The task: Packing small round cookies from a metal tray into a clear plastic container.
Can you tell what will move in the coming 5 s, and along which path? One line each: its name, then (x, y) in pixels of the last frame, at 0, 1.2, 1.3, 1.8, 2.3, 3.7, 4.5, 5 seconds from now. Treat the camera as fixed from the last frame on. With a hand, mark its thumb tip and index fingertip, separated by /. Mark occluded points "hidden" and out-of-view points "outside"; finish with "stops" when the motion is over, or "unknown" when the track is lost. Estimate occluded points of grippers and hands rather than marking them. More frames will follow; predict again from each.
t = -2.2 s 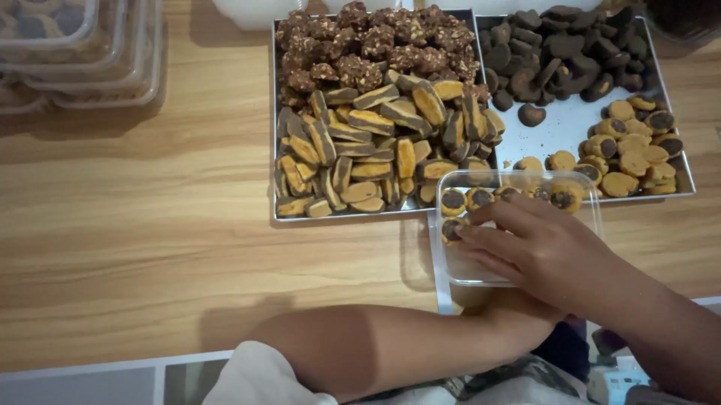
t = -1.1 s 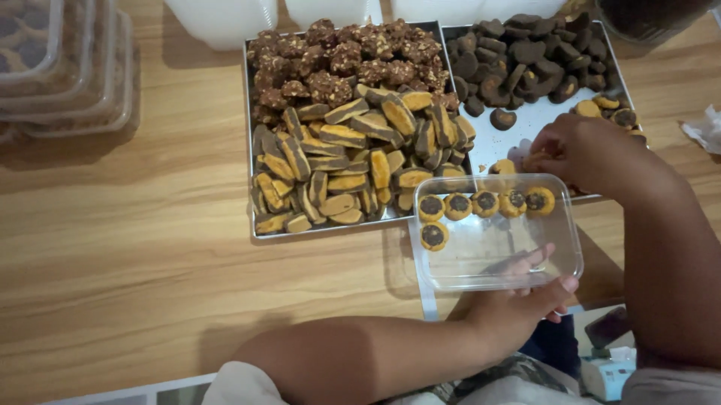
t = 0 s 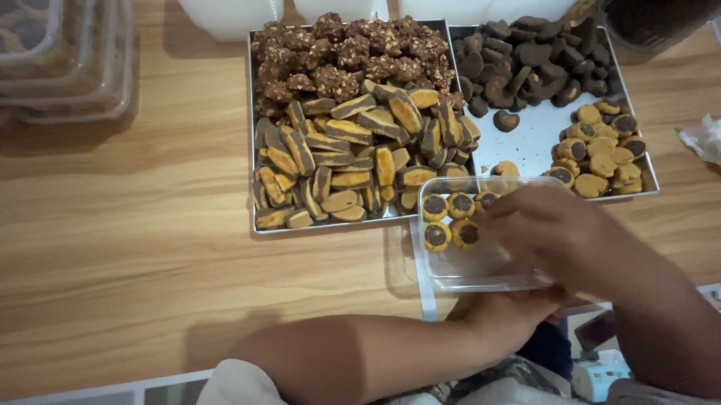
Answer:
round chocolate-centered cookie: hidden (516, 212) (503, 225) (492, 235) (485, 231) stops
round chocolate-centered cookie: hidden hidden hidden hidden hidden (535, 196) (514, 236) (512, 238)
left hand: (569, 284)/(559, 297) (565, 277)/(549, 250) (568, 279)/(566, 275) (561, 286)/(559, 297) (566, 277)/(550, 248) (568, 284)/(564, 277) (563, 279)/(558, 280) (567, 281)/(546, 248)
right hand: (502, 242)/(483, 230) (530, 225)/(526, 207) (515, 234)/(511, 220) (508, 259)/(488, 230) (534, 232)/(528, 205) (547, 225)/(529, 183) (526, 261)/(520, 230) (520, 164)/(511, 148)

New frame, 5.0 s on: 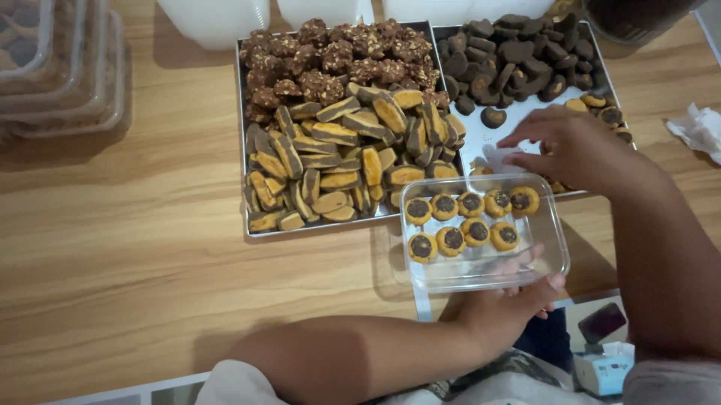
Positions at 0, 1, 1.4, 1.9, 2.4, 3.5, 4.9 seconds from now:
round chocolate-centered cookie: (482, 177) (540, 223) (529, 226) hidden hidden (532, 232) (532, 234)
left hand: (558, 277)/(539, 245) (554, 275)/(541, 247) (559, 275)/(551, 244) (523, 285)/(519, 285) (540, 273)/(533, 253) (557, 278)/(541, 250) (556, 278)/(539, 246)
right hand: (510, 164)/(501, 148) (562, 245)/(542, 223) (562, 276)/(527, 238) (482, 310)/(437, 260) (477, 291)/(450, 257) (560, 250)/(536, 238) (542, 186)/(513, 178)

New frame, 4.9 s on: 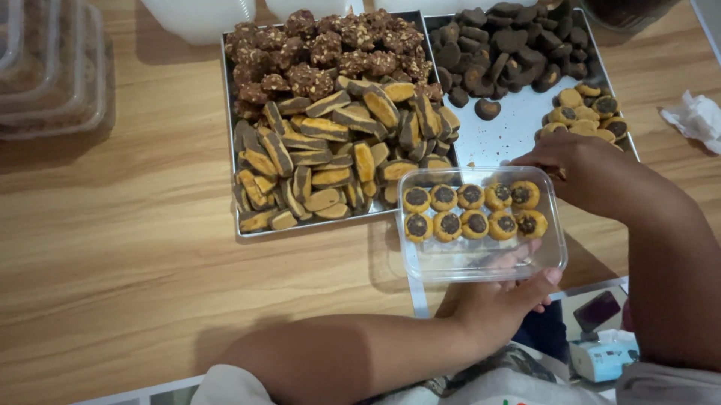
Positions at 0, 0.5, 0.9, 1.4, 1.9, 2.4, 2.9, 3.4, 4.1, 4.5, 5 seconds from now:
round chocolate-centered cookie: hidden (468, 241) (420, 260) stops
round chocolate-centered cookie: hidden hidden hidden hidden hidden (484, 225) (451, 262) stops
round chocolate-centered cookie: hidden hidden hidden hidden hidden (489, 165) (489, 165) (489, 165) (506, 239) (478, 256) (478, 256)
left hand: (555, 271)/(537, 238) (550, 280)/(537, 307) (546, 298)/(521, 264) (553, 273)/(537, 244) (555, 274)/(535, 242) (552, 275)/(549, 251) (541, 295)/(522, 288) (552, 273)/(537, 243) (548, 274)/(542, 298) (546, 279)/(542, 287) (549, 274)/(538, 241)
right hand: (540, 177)/(510, 170) (486, 247)/(480, 240) (439, 268)/(434, 270) (533, 168)/(524, 165) (511, 188)/(494, 175) (501, 247)/(489, 218) (461, 270)/(454, 256) (509, 159)/(501, 145) (526, 259)/(511, 234) (494, 269)/(471, 252) (545, 196)/(534, 189)

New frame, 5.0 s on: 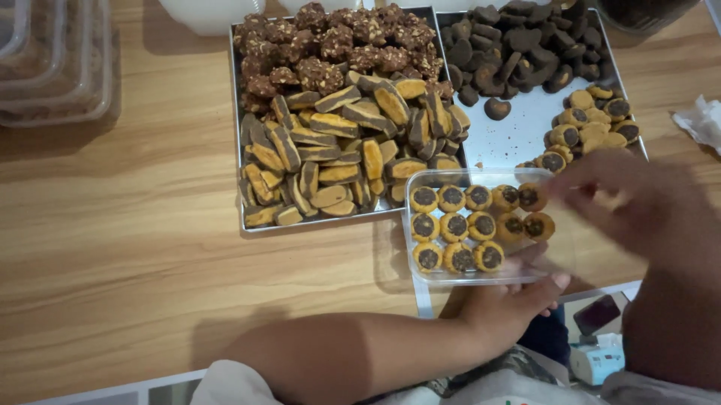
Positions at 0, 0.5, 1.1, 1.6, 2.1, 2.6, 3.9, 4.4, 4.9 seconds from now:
round chocolate-centered cookie: hidden hidden (568, 209) (517, 254) stops
round chocolate-centered cookie: hidden hidden (551, 162) (551, 162) (551, 162) (552, 160) (542, 254) stops
left hand: (561, 276)/(548, 242) (563, 273)/(543, 244) (560, 275)/(546, 243) (559, 274)/(558, 296) (563, 275)/(547, 244) (562, 276)/(543, 244) (564, 272)/(562, 279) (562, 273)/(555, 294) (566, 277)/(560, 313)
right hand: (558, 197)/(547, 190) (544, 179)/(513, 167) (572, 229)/(575, 199) (535, 267)/(516, 251) (576, 169)/(570, 154) (552, 168)/(548, 164) (561, 262)/(559, 251) (606, 40)/(613, 87) (646, 59)/(673, 103)

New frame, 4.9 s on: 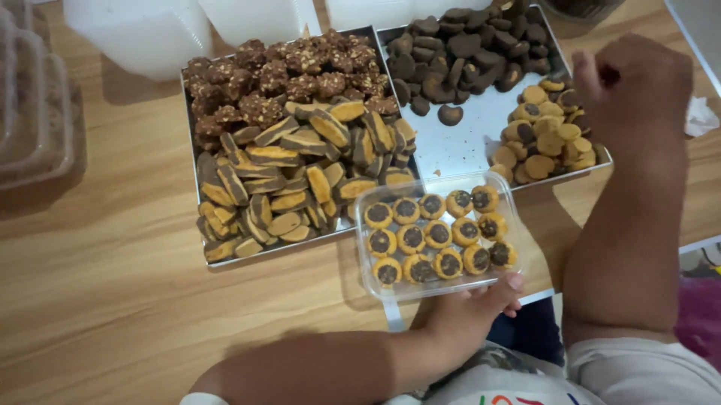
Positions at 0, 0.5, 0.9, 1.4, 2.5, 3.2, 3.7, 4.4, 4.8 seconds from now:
round chocolate-centered cookie: hidden hidden hidden (477, 168) (465, 196) stops
left hand: (517, 279)/(516, 315) (514, 275)/(513, 314) (517, 271)/(515, 312) (519, 272)/(524, 296) (517, 273)/(518, 311) (522, 270)/(529, 294) stops
right hand: (582, 52)/(612, 92) (543, 145)/(562, 129) (550, 140)/(545, 121) (496, 177)/(483, 166) (534, 97)/(571, 113) (586, 95)/(597, 108) (580, 94)/(593, 115) (535, 105)/(549, 135) (553, 78)/(543, 98)

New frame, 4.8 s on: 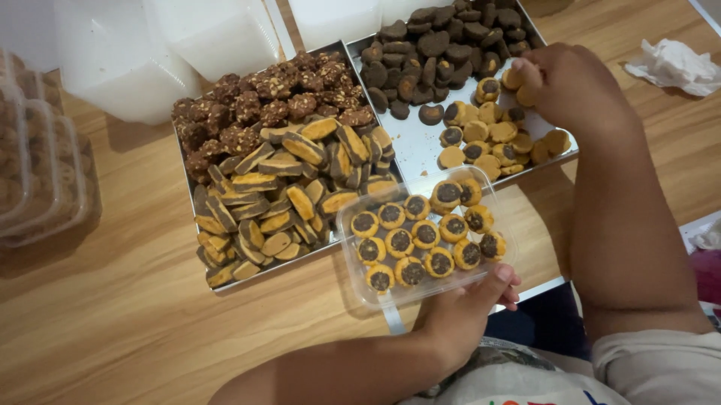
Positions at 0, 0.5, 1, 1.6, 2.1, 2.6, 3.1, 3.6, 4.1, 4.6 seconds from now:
left hand: (503, 263)/(519, 290) (502, 267)/(516, 290) (503, 266)/(515, 288) (504, 265)/(516, 288) (504, 266)/(516, 288) (501, 263)/(516, 289) (503, 269)/(516, 287) (498, 265)/(515, 286) (492, 262)/(512, 276) (498, 258)/(519, 279)
right hand: (524, 64)/(519, 84) (508, 68)/(509, 72) (511, 55)/(512, 76) (525, 60)/(532, 83) (549, 40)/(568, 84) (550, 60)/(544, 38) (539, 48)/(546, 8) (507, 43)/(511, 32) (515, 36)/(538, 66) (473, 84)/(469, 73)

